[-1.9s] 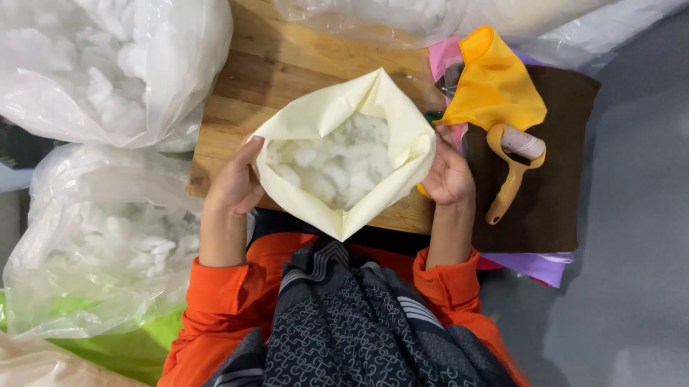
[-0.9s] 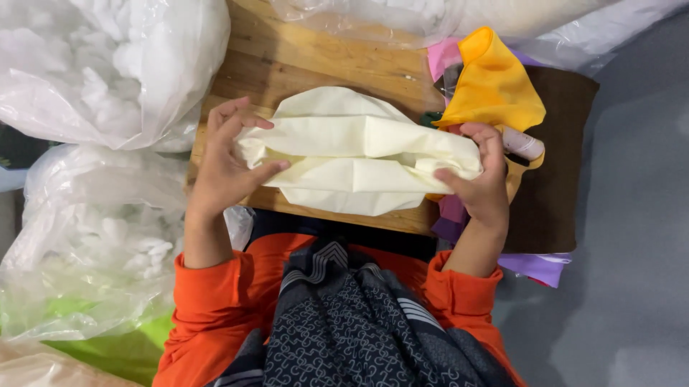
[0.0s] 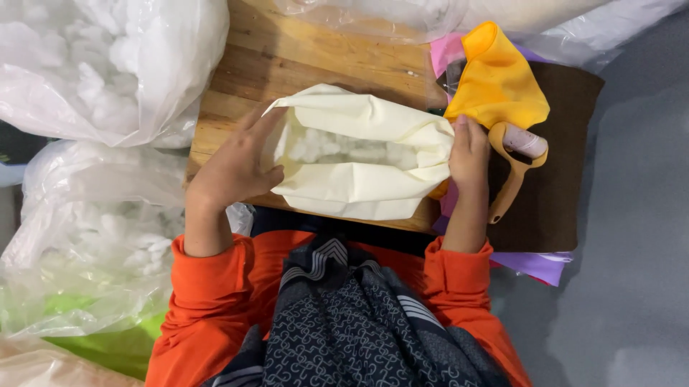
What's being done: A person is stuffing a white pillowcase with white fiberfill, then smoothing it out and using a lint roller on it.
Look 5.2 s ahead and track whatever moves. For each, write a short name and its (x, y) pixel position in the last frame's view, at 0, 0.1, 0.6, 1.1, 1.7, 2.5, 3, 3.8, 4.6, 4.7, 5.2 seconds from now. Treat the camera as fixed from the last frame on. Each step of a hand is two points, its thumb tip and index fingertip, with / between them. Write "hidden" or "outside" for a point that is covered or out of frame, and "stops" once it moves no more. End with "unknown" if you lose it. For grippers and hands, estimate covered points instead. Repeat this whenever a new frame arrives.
clump of white fiberfill: hidden hidden hidden hidden hidden (82, 71) outside (337, 123) (321, 158) (317, 156) (338, 140)
left hand: (280, 175)/(289, 110) (289, 161)/(291, 117) (323, 159)/(330, 117) (332, 172)/(339, 145) (111, 126)/(91, 113) (5, 138)/outside (59, 90)/outside (286, 173)/(327, 159) (333, 167)/(326, 158) (330, 167)/(324, 155) (321, 159)/(316, 140)
right hand: (466, 115)/(451, 131) (482, 120)/(477, 119) (366, 232)/(366, 218) (366, 156)/(367, 124) (279, 154)/(268, 136) (94, 85)/(77, 76) outside (375, 157)/(380, 127) (395, 191)/(415, 131) (370, 187)/(374, 137) (411, 162)/(408, 130)

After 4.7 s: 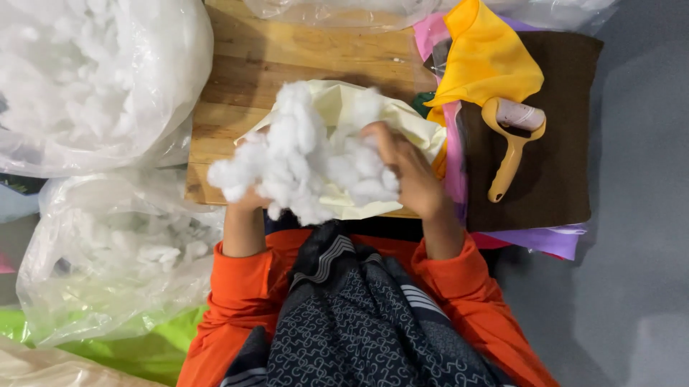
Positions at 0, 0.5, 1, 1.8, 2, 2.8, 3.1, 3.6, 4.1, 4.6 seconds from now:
cream-white pillowcase: (350, 148) (350, 148) (350, 148) (350, 148) (346, 154) (350, 144) (350, 144) (350, 144) (351, 148) (355, 126)
clump of white fiberfill: (307, 156) (327, 137) (314, 146) (326, 152) (337, 154) (325, 140) (355, 140) (362, 141) (351, 142) (362, 124)
left hand: (322, 165)/(315, 154) (312, 158)/(305, 140) (325, 176)/(318, 152) (338, 178)/(341, 155) (321, 173)/(319, 161) (326, 148)/(312, 92) (363, 162)/(361, 91) (320, 156)/(335, 132) (312, 159)/(304, 141) (332, 157)/(326, 122)
right hand: (362, 180)/(359, 131) (402, 151)/(394, 120) (379, 163)/(359, 119) (359, 168)/(346, 157) (368, 156)/(352, 135) (389, 146)/(368, 99) (348, 168)/(343, 135) (410, 156)/(400, 128) (393, 121)/(394, 120) (408, 215)/(406, 189)

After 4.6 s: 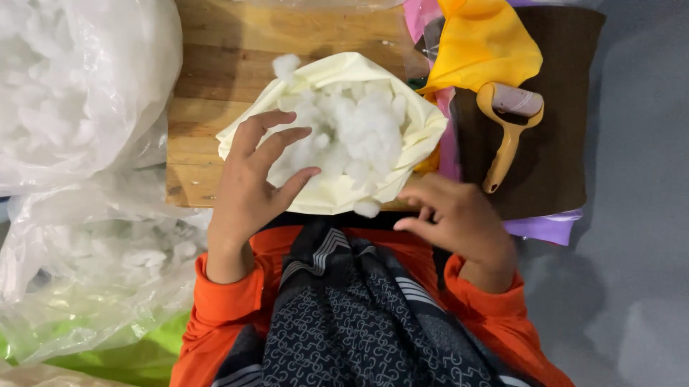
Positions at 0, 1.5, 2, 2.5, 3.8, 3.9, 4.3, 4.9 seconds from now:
cream-white pillowcase: (339, 134) (337, 141) (342, 137) (343, 131) (353, 133) (355, 132) (345, 140) (348, 135)
left hand: (316, 167)/(307, 132) (288, 146)/(297, 147) (230, 120)/(223, 101) (203, 110)/(221, 117) (205, 143)/(152, 113) (208, 136)/(194, 126) (260, 126)/(255, 109) (323, 141)/(329, 104)
right hand: (399, 223)/(397, 197) (353, 140)/(350, 133) (481, 111)/(477, 100) (485, 105)/(471, 104) (554, 122)/(576, 71) (544, 123)/(567, 76) (471, 115)/(464, 117) (371, 140)/(365, 115)

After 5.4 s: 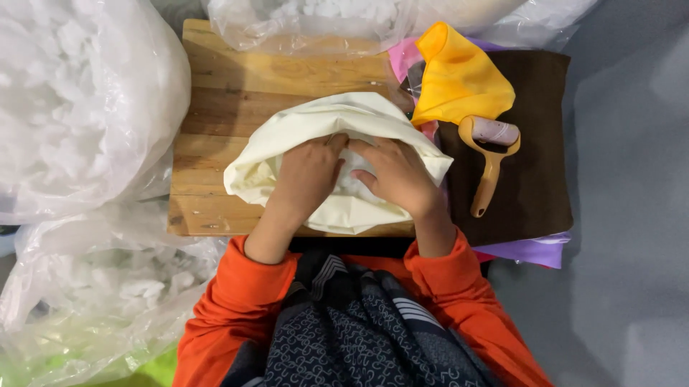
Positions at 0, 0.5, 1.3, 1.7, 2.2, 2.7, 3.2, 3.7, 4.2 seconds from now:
cream-white pillowcase: (338, 161) (337, 151) (343, 149) (339, 144) (334, 156) (338, 149) (337, 145) (347, 147) (347, 147)
left hand: (340, 159)/(348, 138) (315, 130)/(330, 97) (273, 148)/(250, 113) (273, 136)/(249, 109) (322, 170)/(334, 145) (336, 170)/(341, 122) (318, 136)/(327, 97) (249, 154)/(249, 142) outside
right hand: (353, 174)/(348, 145) (349, 195)/(331, 155) (316, 172)/(297, 162) (338, 192)/(324, 153) (377, 152)/(364, 133) (364, 170)/(353, 142) (362, 170)/(351, 155) (339, 174)/(329, 162) (103, 208)/(89, 205)

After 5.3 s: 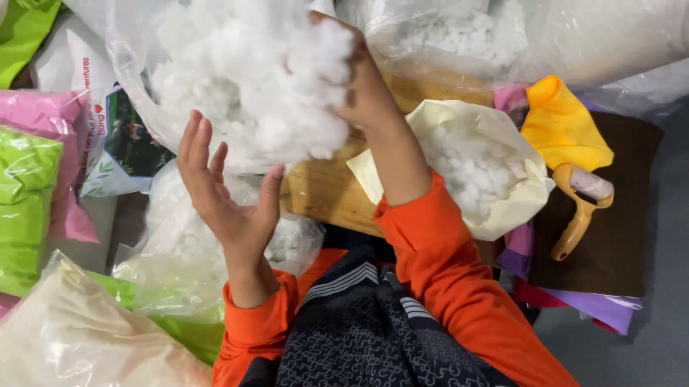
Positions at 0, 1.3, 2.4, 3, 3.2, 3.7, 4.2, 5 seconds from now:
cream-white pillowcase: (465, 169) (465, 169) (465, 169) (465, 169) (446, 168) (454, 167) (445, 169) (436, 177)
clump of white fiberfill: (278, 75) (458, 152) (490, 157) (483, 165) (453, 170) (466, 175) hidden hidden
left hand: (277, 163)/(206, 126) (451, 162)/(455, 139) (492, 205)/(511, 129) (469, 191)/(488, 153) (433, 157)/(424, 146) (439, 166)/(435, 144) (402, 156)/(386, 138) (382, 145)/(367, 116)
right hand: (293, 54)/(281, 46) (455, 191)/(455, 153) (485, 199)/(495, 164) (492, 185)/(497, 161) (480, 163)/(479, 164) (494, 168)/(495, 152) (536, 187)/(531, 180) (586, 199)/(600, 177)

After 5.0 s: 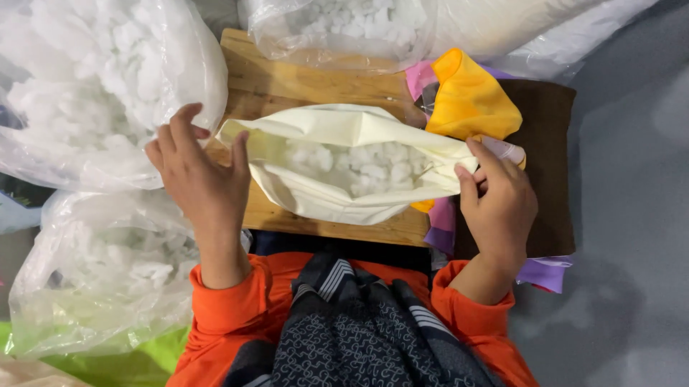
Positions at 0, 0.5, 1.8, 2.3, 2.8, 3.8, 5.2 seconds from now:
cream-white pillowcase: (347, 163) (351, 161) (414, 159) (414, 159) (414, 159) (344, 158) (334, 156)
clump of white fiberfill: hidden hidden (121, 58) (34, 29) (171, 119) (353, 161) (346, 145)
left hand: (241, 138)/(201, 110) (309, 188)/(314, 129) (85, 163)/(34, 129) (83, 150)/(35, 116) (200, 234)/(21, 112) (326, 186)/(332, 156) (341, 150)/(345, 142)
right hand: (462, 167)/(470, 143) (380, 161)/(381, 111) (121, 99)/(88, 9) (67, 42)/(51, 32) (170, 124)/(189, 132) (370, 181)/(363, 150) (352, 160)/(347, 156)

